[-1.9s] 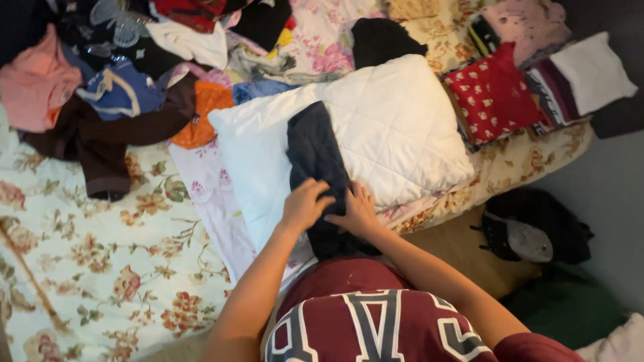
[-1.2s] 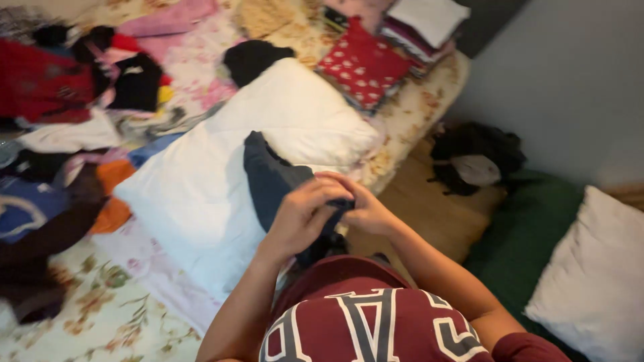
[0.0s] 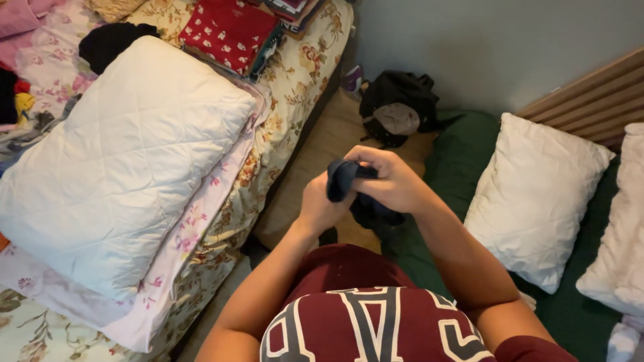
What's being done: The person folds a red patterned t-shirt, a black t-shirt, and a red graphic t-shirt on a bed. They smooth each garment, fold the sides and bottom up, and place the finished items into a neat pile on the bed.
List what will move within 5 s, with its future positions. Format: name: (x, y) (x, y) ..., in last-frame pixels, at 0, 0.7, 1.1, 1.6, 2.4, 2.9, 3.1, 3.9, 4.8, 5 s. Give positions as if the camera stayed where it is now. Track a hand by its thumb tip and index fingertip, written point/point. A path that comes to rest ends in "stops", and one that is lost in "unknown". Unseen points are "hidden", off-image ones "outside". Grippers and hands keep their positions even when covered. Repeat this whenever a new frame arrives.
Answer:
black t-shirt: (360, 193) (284, 178) (179, 176) outside (130, 156) (115, 152) (135, 148) (128, 176) (97, 181) (97, 185)
left hand: (358, 188)/(347, 183) (225, 202)/(230, 186) (75, 237)/(100, 230) outside (125, 272)/(133, 267) (55, 220)/(40, 219) (69, 227)/(65, 240) (37, 246)/(45, 254) outside outside
right hand: (348, 186)/(339, 171) (322, 164)/(301, 155) (156, 33)/(139, 60) unknown

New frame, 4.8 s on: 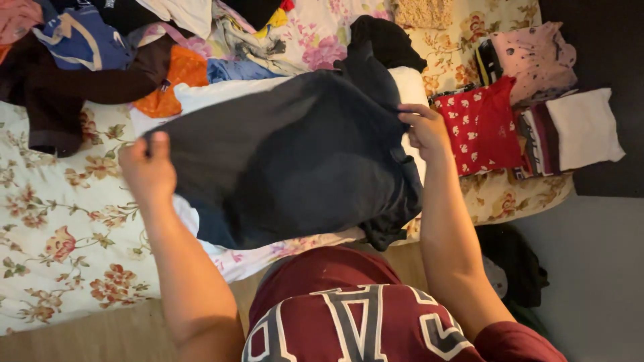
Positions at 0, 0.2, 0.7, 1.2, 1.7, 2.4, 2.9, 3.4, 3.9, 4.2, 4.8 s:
black t-shirt: (297, 161) (296, 165) (294, 19) (299, 116) (300, 124) (313, 130) (303, 129) (289, 124) (282, 117) (279, 119) (288, 114)
left hand: (157, 137)/(154, 147) (116, 135)/(121, 136) (47, 56)/(55, 31) (174, 156)/(168, 164) (180, 192)/(173, 199) (225, 157)/(217, 156) (323, 114)/(317, 119) (352, 101)/(345, 77) (356, 93)/(348, 79) (335, 108)/(331, 93) (341, 96)/(336, 51)
right hand: (406, 115)/(405, 105) (438, 106)/(437, 92) unknown

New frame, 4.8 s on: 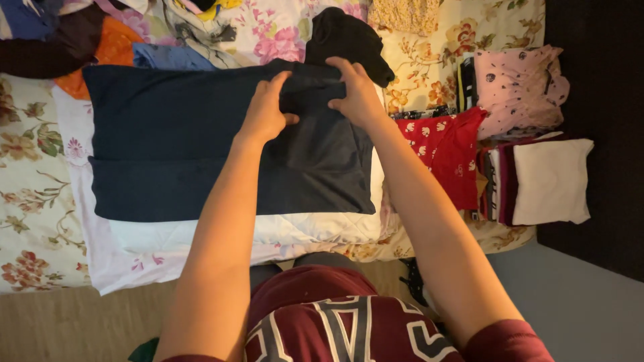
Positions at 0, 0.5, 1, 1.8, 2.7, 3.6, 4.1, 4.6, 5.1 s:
black t-shirt: (226, 141) (215, 143) (222, 136) (223, 147) (232, 152) (271, 150) (272, 155) (267, 158) (266, 178)
left hand: (292, 125)/(288, 75) (285, 133)/(279, 122) (268, 180)/(266, 178) (273, 170)/(259, 164) (214, 216)/(219, 207) (159, 218)/(175, 197) (202, 200)/(194, 170) (172, 134)/(156, 116) (170, 116)/(181, 101)
right hand: (335, 109)/(331, 63) (332, 137)/(336, 98) (353, 170)/(351, 167) (357, 172)/(363, 174) (353, 208)/(359, 199) (388, 201)/(364, 185) (355, 196)/(352, 170) (342, 143)/(344, 124) (370, 94)/(392, 90)

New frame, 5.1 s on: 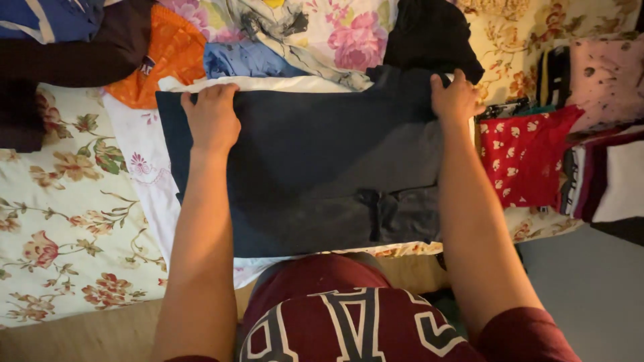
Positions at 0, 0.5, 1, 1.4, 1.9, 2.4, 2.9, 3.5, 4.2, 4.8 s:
black t-shirt: (317, 169) (328, 172) (326, 193) (330, 191) (325, 176) (304, 181) (316, 183) (325, 169) (322, 172) (314, 175)
left hand: (226, 105)/(237, 89) (196, 122)/(196, 112) (186, 174)/(192, 165) (198, 186)/(205, 186) (202, 200)/(204, 187) (372, 175)/(368, 150) (384, 171)/(388, 152) (375, 171)/(386, 150) (408, 171)/(420, 150) (376, 165)/(370, 137)
right hand: (431, 78)/(455, 73) (464, 93)/(473, 72) (477, 162)/(479, 137) (455, 196)/(463, 174) (437, 190)/(455, 168) (435, 183)/(445, 176) (433, 203)/(444, 175) (438, 185)/(439, 144) (469, 146)/(471, 133) (415, 154)/(434, 139)

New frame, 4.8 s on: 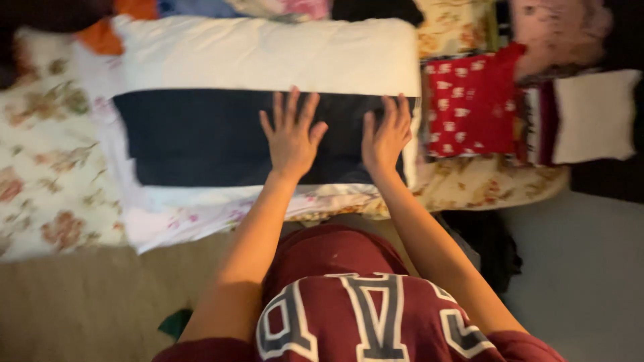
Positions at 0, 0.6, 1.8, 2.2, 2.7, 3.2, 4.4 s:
black t-shirt: (264, 138) (284, 145) (323, 148) (324, 144) (322, 145) (279, 135) (316, 146)
left hand: (325, 125)/(316, 96) (161, 137)/(138, 141) (255, 150)/(247, 124) (253, 120)/(245, 99) (249, 137)/(228, 130) (192, 105)/(183, 98) (266, 147)/(255, 126)
right hand: (368, 116)/(384, 99) (297, 163)/(300, 134) (318, 161)/(334, 132) (315, 163)/(321, 138) (313, 164)/(315, 139) (303, 153)/(310, 135) (360, 142)/(370, 136)

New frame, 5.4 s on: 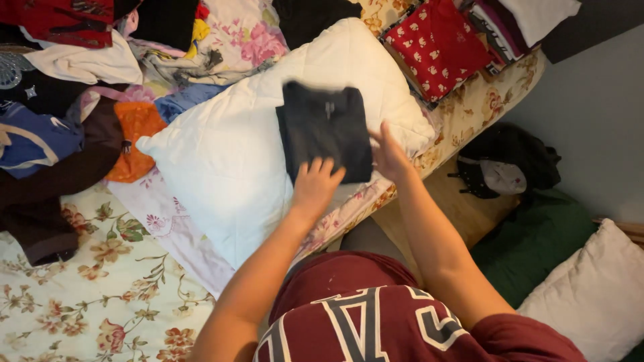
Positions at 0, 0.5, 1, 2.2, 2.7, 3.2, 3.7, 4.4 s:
black t-shirt: (324, 135) (325, 141) (322, 140) (390, 109) outside (562, 7) outside outside
left hand: (333, 176)/(342, 172) (303, 162)/(286, 160) (293, 163)/(287, 169) (378, 84)/(372, 71) outside outside (471, 6)/outside (229, 151)/(208, 144)
right hand: (384, 118)/(362, 123) (359, 139)/(369, 137) (349, 146)/(359, 153) (435, 111)/(440, 82) (610, 22)/outside (559, 39)/(609, 17) (494, 34)/(518, 0) (277, 126)/(267, 102)

